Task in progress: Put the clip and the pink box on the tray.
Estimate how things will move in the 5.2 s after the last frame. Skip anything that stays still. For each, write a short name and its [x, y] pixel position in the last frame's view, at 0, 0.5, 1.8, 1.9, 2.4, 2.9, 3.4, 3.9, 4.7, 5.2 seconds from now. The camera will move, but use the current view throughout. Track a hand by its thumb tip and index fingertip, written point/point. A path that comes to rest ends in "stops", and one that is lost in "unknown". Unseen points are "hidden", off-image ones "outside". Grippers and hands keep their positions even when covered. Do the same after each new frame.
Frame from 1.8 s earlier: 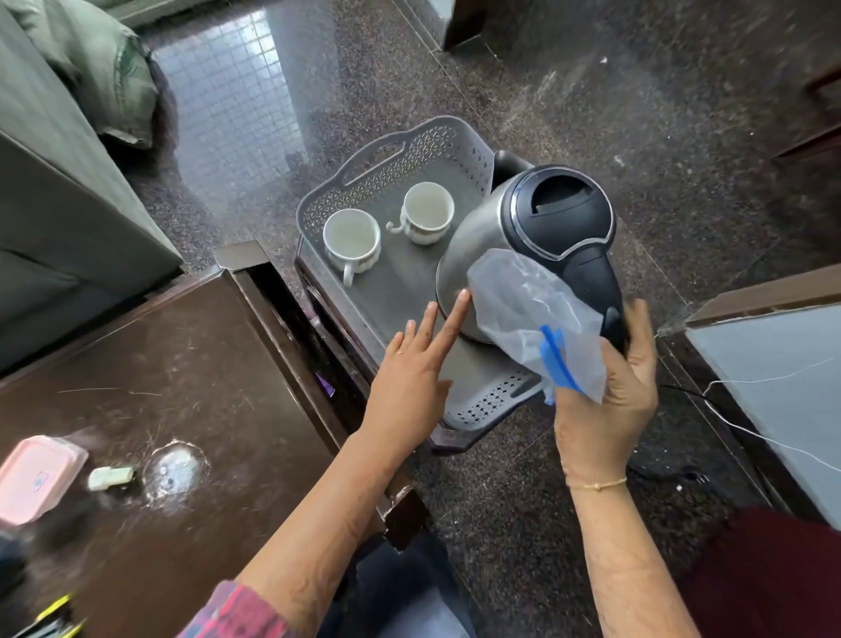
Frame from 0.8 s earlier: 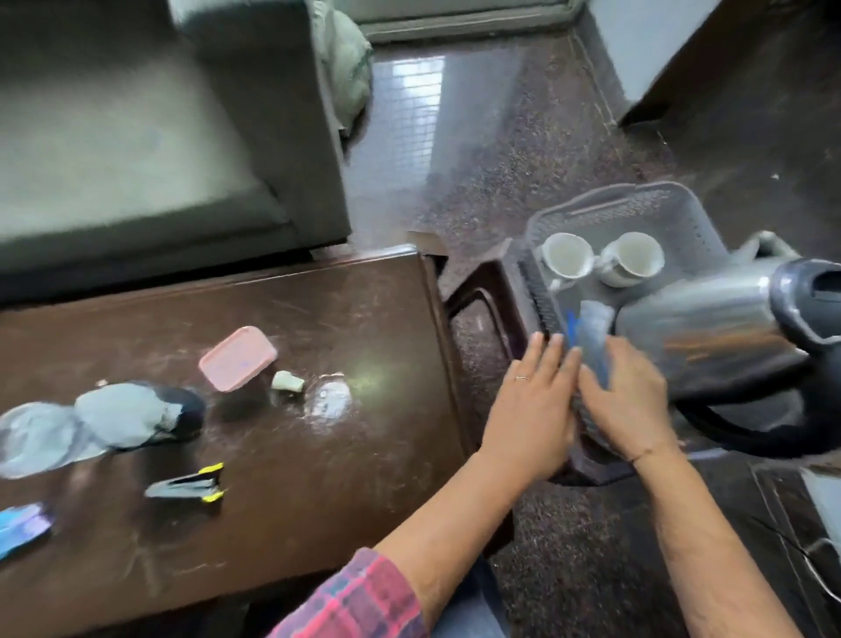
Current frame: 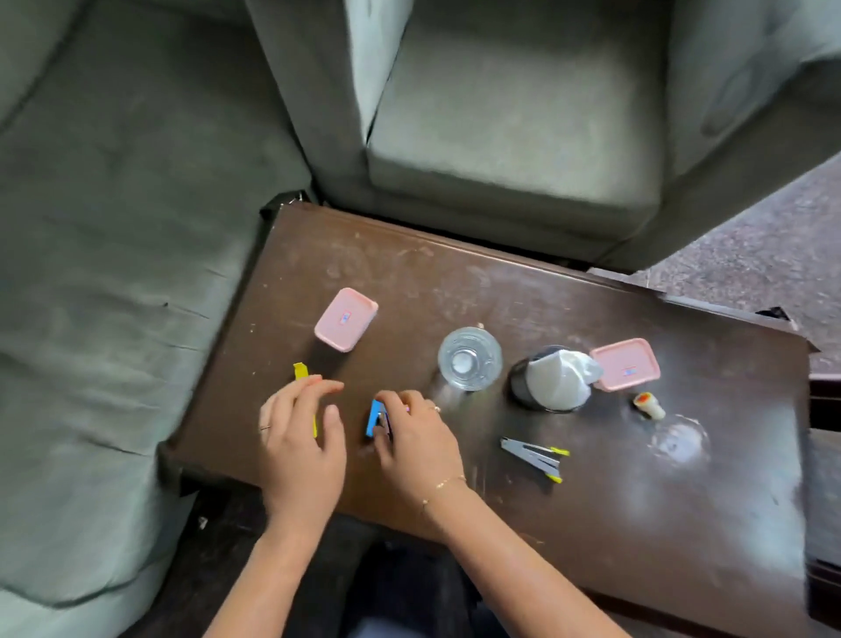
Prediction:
long yellow clip: [305, 392] [305, 392] [418, 338] [524, 322] outside outside outside outside outside outside
bunch of blue and purple clips: [377, 418] [377, 416] [518, 379] [598, 371] outside outside outside outside outside outside
pink lidded box: [346, 320] [346, 320] [487, 332] [588, 319] outside outside outside outside stops
left hand: [328, 407]/[336, 386] [313, 406]/[297, 395] [449, 341]/[432, 337] [550, 316]/[537, 322] outside outside outside outside outside outside
right hand: [377, 425]/[380, 393] [356, 423]/[363, 404] [512, 348]/[527, 368] [600, 335]/[616, 359] outside outside outside outside outside outside

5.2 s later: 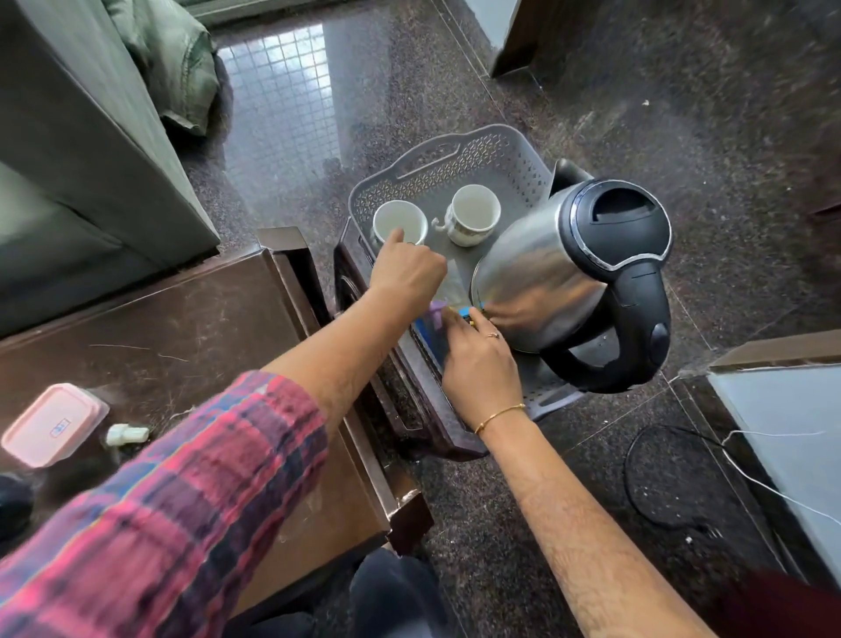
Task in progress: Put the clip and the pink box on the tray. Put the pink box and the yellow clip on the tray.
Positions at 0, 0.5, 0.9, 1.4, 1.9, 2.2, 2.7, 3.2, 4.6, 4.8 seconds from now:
long yellow clip: [427, 300] [419, 296] [412, 292] stops
pink lidded box: [54, 425] [54, 425] [54, 425] [54, 425] [54, 425] [54, 425] [54, 425] [54, 425] [171, 260] [355, 171]
grey clip with yellow tips: [30, 583] [30, 583] [30, 583] [30, 583] [35, 587] [38, 589] [25, 493] [6, 428] [4, 288] [160, 153]
small white bottle with orange end: [127, 434] [127, 434] [127, 434] [127, 434] [127, 434] [127, 434] [127, 435] [160, 357] hidden hidden
left hand: [423, 277]/[424, 278] [429, 298]/[431, 288] [295, 323]/[319, 293] outside outside outside/[31, 547] [22, 504]/[34, 507] [23, 429]/[20, 430] [42, 277]/outside [203, 158]/[183, 205]
right hand: [455, 351]/[443, 322] [450, 334]/[444, 305] [311, 323]/[317, 272] outside outside outside [81, 470]/[88, 447] [125, 388]/[108, 385] [252, 233]/[255, 213] [433, 149]/[425, 140]

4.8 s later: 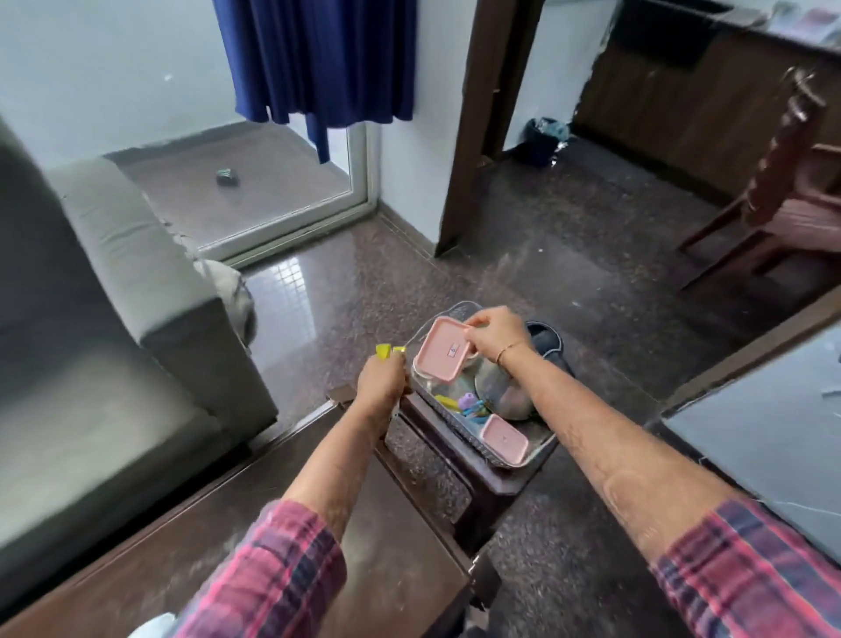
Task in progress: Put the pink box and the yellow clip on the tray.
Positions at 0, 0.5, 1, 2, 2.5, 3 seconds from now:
pink lidded box: [444, 349] [495, 291] [483, 323] [489, 331] stops
grey clip with yellow tips: [392, 358] [462, 305] [459, 323] [465, 378] [467, 379] [481, 356]
small white bottle with orange end: hidden hidden hidden [457, 334] [467, 349] hidden
left hand: [405, 356]/[408, 370] [462, 323]/[468, 320] [460, 340]/[454, 334] [468, 390]/[454, 384] [471, 385]/[463, 388] [482, 360]/[476, 356]
right hand: [465, 336]/[459, 333] [498, 272]/[488, 272] [476, 307]/[469, 307] [466, 322]/[456, 319] [474, 341]/[468, 333] [482, 323]/[477, 327]

